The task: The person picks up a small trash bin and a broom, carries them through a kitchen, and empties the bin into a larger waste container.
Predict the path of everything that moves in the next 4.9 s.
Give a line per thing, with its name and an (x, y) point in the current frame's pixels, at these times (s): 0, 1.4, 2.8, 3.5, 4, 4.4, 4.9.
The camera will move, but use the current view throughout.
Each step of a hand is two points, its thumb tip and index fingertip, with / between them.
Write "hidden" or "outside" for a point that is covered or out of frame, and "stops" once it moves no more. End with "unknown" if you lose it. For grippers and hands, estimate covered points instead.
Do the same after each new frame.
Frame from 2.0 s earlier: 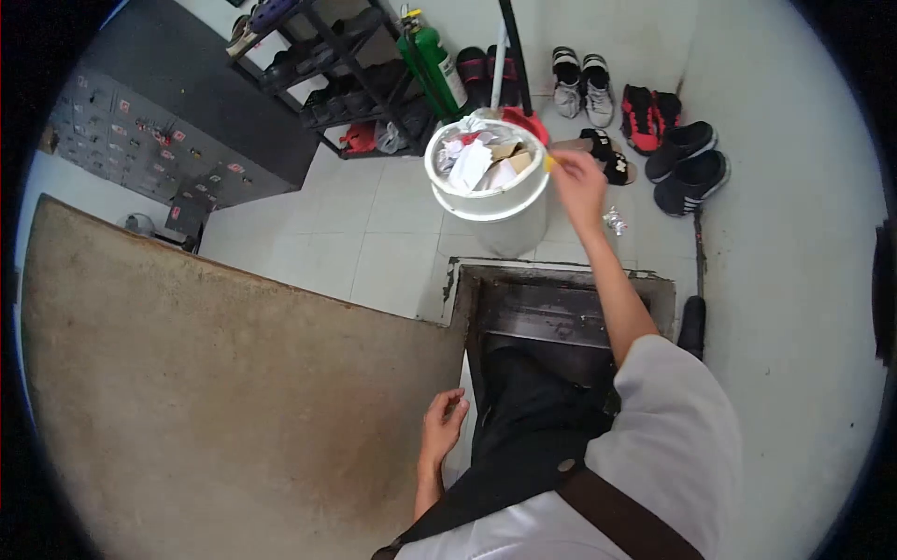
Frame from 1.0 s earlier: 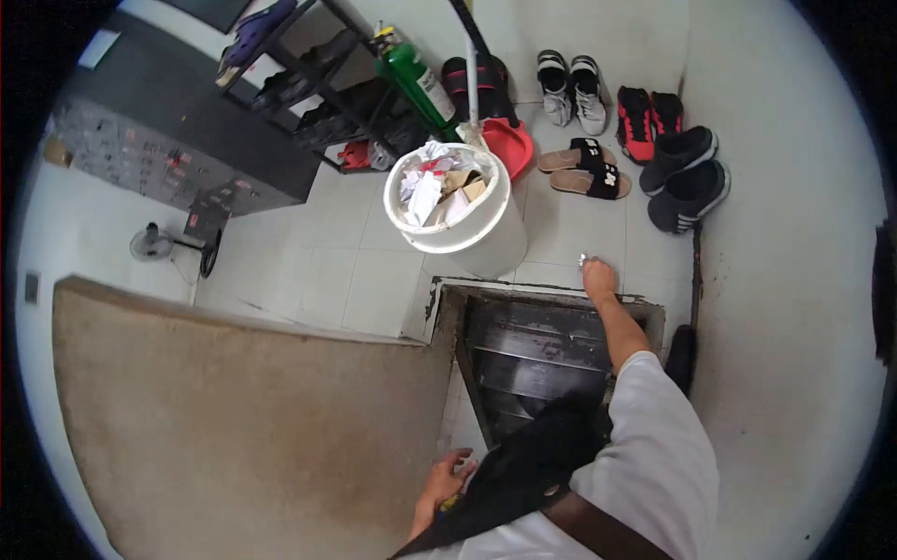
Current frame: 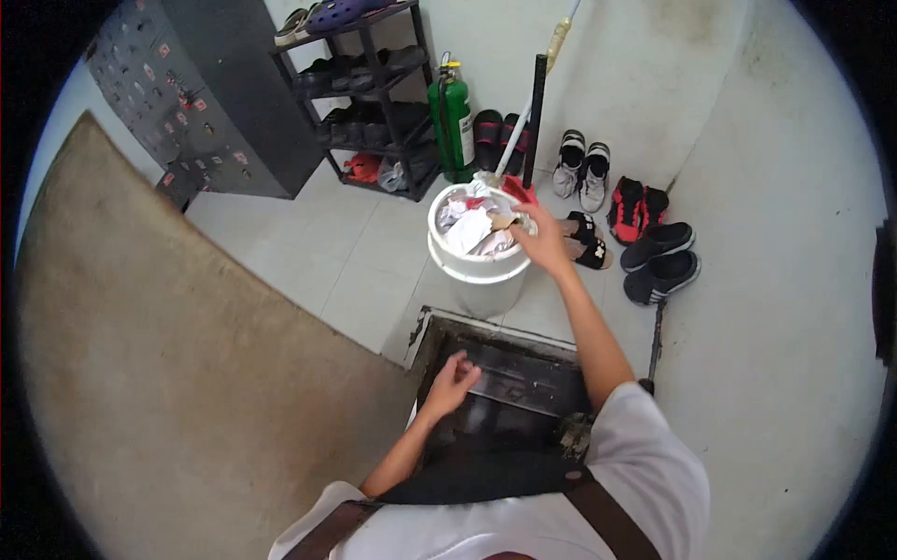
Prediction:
small white trash bin: (479, 241) (487, 247) (437, 492) (433, 486) (433, 490) (431, 482) (428, 471)
broom with taped gray handle: (535, 95) (535, 95) (615, 434) (706, 502) outside (638, 550) (638, 447)
red dustpan with black handle: (520, 192) (525, 205) (564, 404) (597, 424) (581, 475) (579, 433) (584, 385)
left hand: (478, 372)/(465, 354) (482, 228)/(475, 242) outside/(431, 551) outside/(447, 545) outside/(441, 555) outside/(435, 549) (454, 558)/(451, 538)
right hand: (515, 228)/(517, 210) (548, 100)/(551, 98) (590, 420)/(601, 405) (672, 475)/(685, 468) (632, 548)/(642, 546) (598, 523)/(608, 511) (611, 426)/(621, 406)

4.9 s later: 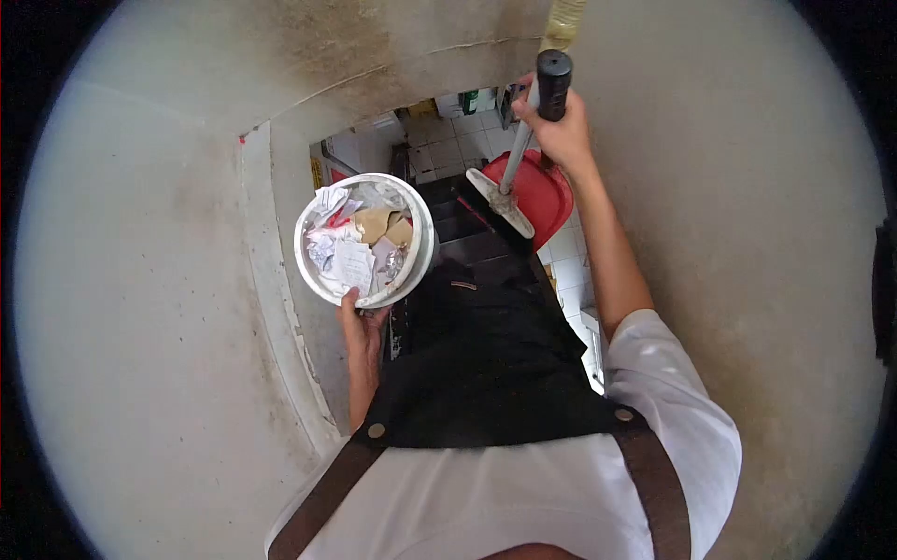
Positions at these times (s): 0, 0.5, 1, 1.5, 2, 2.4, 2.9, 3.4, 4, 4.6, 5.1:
small white trash bin: (364, 241) (354, 230) (346, 242) (413, 175) (425, 170) (449, 151) (495, 155) (455, 148) (507, 138) (584, 147) (628, 176)
broom with taped gray handle: (533, 105) (519, 83) (536, 79) (533, 112) (532, 117) (564, 160) (598, 235) (585, 221) (596, 217) (601, 228) (611, 259)
red dustpan with black handle: (535, 196) (517, 147) (525, 153) (541, 167) (531, 152) (552, 187) (575, 230) (542, 213) (558, 180) (583, 182) (606, 210)
left hand: (351, 289)/(359, 279) (337, 278)/(341, 272) (330, 286)/(336, 277) (387, 206)/(394, 202) (396, 191)/(405, 189) (422, 161)/(426, 164) (473, 150)/(476, 154) (433, 153)/(441, 155) (491, 137)/(496, 140) (568, 136)/(571, 140) (618, 162)/(620, 168)
right hand: (514, 105)/(525, 88) (511, 56)/(525, 52) (519, 38)/(536, 31) (530, 34)/(577, 24) (546, 67)/(581, 66) (566, 140)/(579, 136) (602, 227)/(607, 230) (584, 214)/(591, 217) (590, 203)/(593, 206) (598, 210)/(600, 213) (614, 240)/(614, 247)

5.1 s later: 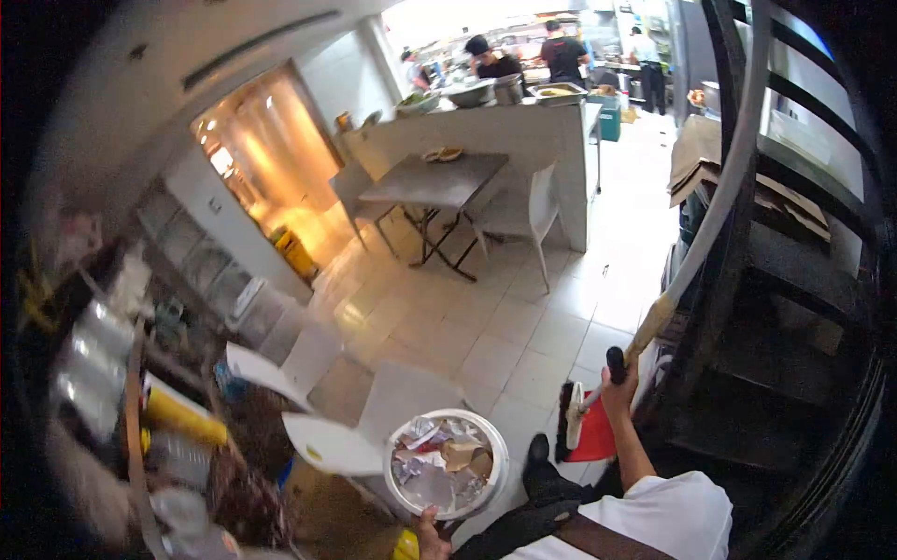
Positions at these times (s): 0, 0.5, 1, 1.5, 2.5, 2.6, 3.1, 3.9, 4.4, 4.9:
small white trash bin: (446, 463) (488, 279) (551, 194) (606, 157) (632, 122) (636, 121) (655, 117) (660, 119) (654, 117) (639, 125)
broom with taped gray handle: (645, 333) (649, 271) (677, 213) (672, 171) (736, 174) (736, 178) (718, 213) (741, 197) (749, 197) (749, 197)
red dustpan with black handle: (591, 428) (609, 372) (628, 290) (637, 252) (684, 211) (687, 216) (691, 236) stops
left hand: (432, 505)/(438, 493) (464, 304)/(456, 301) (527, 198)/(521, 202) (587, 154)/(581, 160) (623, 119)/(619, 124) (627, 117)/(625, 123) (650, 107)/(647, 115) (652, 112)/(650, 118) (649, 112)/(645, 118) (639, 124)/(633, 132)
right hand: (610, 367)/(623, 351) (608, 249)/(618, 240) (616, 169)/(626, 164) (641, 134)/(647, 131) (701, 128)/(705, 128) (703, 133)/(706, 133) (708, 158)/(712, 161) (724, 144)/(726, 144) (753, 141)/(760, 145) (659, 165)/(655, 168)

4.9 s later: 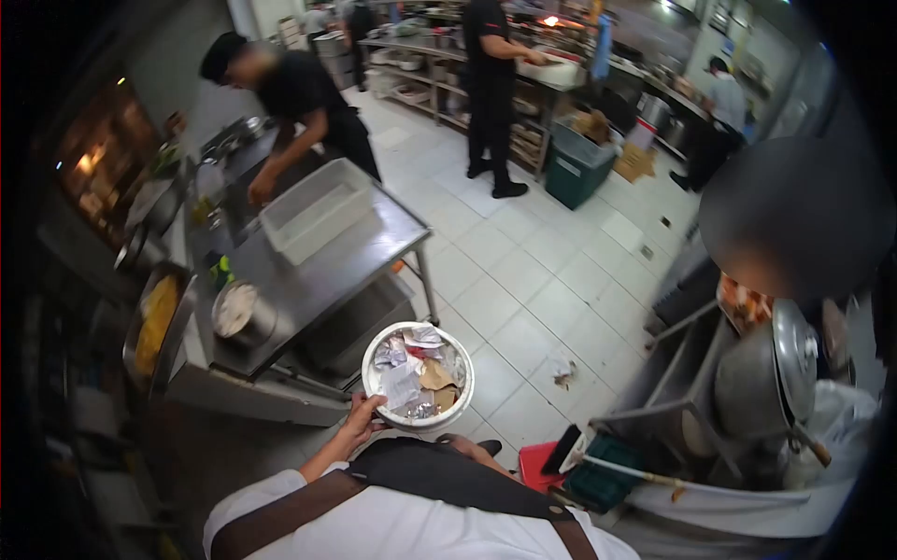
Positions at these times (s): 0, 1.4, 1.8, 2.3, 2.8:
small white trash bin: (418, 375) (186, 528) (156, 521) (112, 458) (88, 407)
left hand: (383, 400)/(373, 393) (193, 552)/(205, 552) (160, 538)/(171, 544) (110, 474)/(118, 475) (85, 422)/(91, 425)
right hand: (438, 447)/(436, 439) (340, 428)/(343, 428) (262, 456)/(262, 457) (133, 452)/(137, 450) (92, 383)/(94, 381)

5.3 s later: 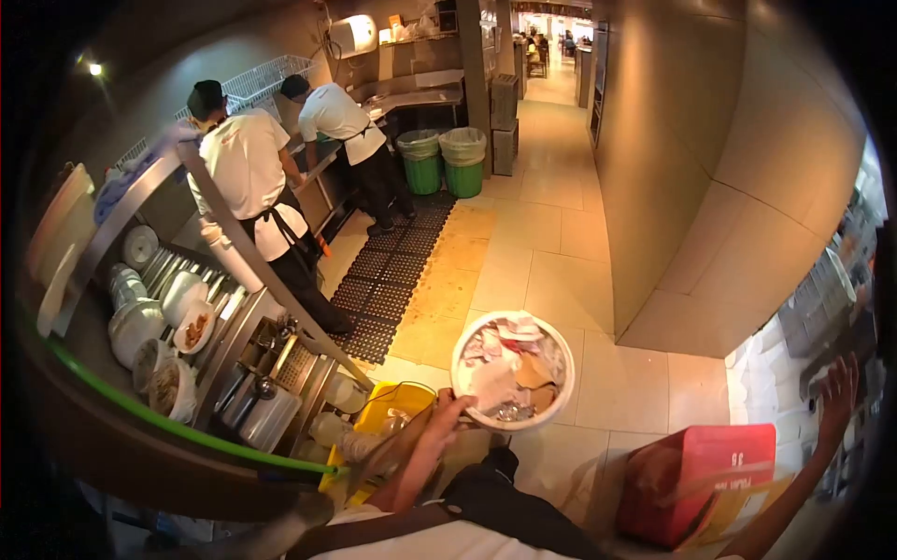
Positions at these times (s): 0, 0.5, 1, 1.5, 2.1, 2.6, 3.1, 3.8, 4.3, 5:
small white trash bin: (513, 371) (504, 265) (532, 195) (526, 152) (518, 135) (497, 124) (489, 129) (484, 138) (479, 121) (474, 117)
left hand: (473, 400)/(462, 396) (485, 277)/(478, 286) (521, 200)/(512, 211) (518, 155)/(508, 166) (508, 124)/(501, 128) (484, 115)/(486, 122) (468, 124)/(472, 128) (456, 153)/(457, 158) (458, 147)/(463, 149) (452, 141)/(454, 146)
right hand: (847, 399)/(851, 379) (675, 365)/(670, 364) (626, 276)/(624, 281) (553, 180)/(551, 188) (542, 150)/(535, 154) (525, 130)/(522, 140) (516, 130)/(516, 139) (499, 121)/(503, 126) (479, 99)/(482, 97) (474, 94)/(480, 94)

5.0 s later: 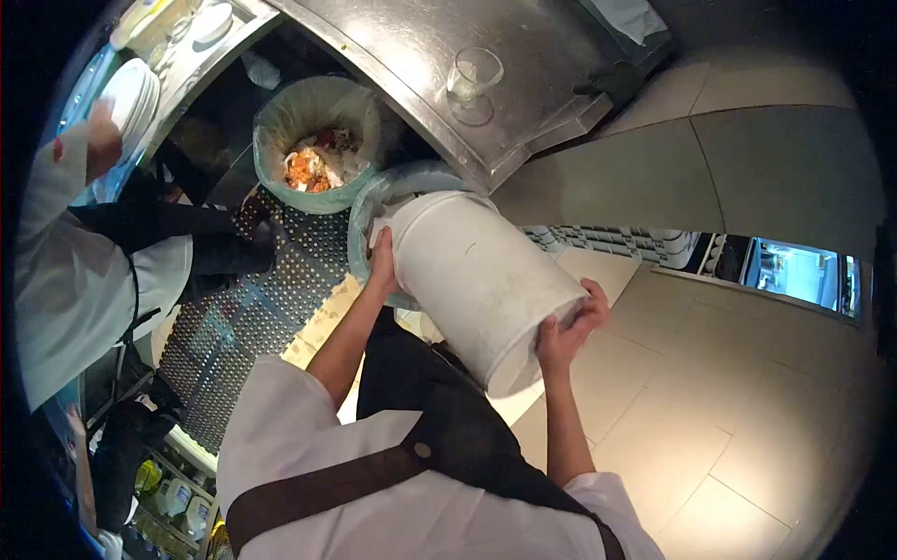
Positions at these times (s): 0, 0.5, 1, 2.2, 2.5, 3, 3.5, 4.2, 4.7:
small white trash bin: (479, 290) (465, 307) (473, 293) (476, 283) (470, 295) (456, 293) (445, 282) (434, 267) (443, 285)
left hand: (383, 229)/(389, 225) (393, 240)/(397, 242) (398, 212)/(407, 213) (403, 198)/(404, 203) (397, 213)/(405, 223) (397, 203)/(394, 223) (385, 179)/(381, 200) (382, 189)/(379, 211) (374, 186)/(374, 204)
right hand: (549, 312)/(579, 297) (527, 302)/(546, 302) (550, 314)/(552, 318) (552, 297)/(562, 304) (553, 308)/(564, 313) (543, 328)/(531, 316) (492, 316)/(508, 303) (446, 212)/(444, 190) (455, 218)/(459, 214)

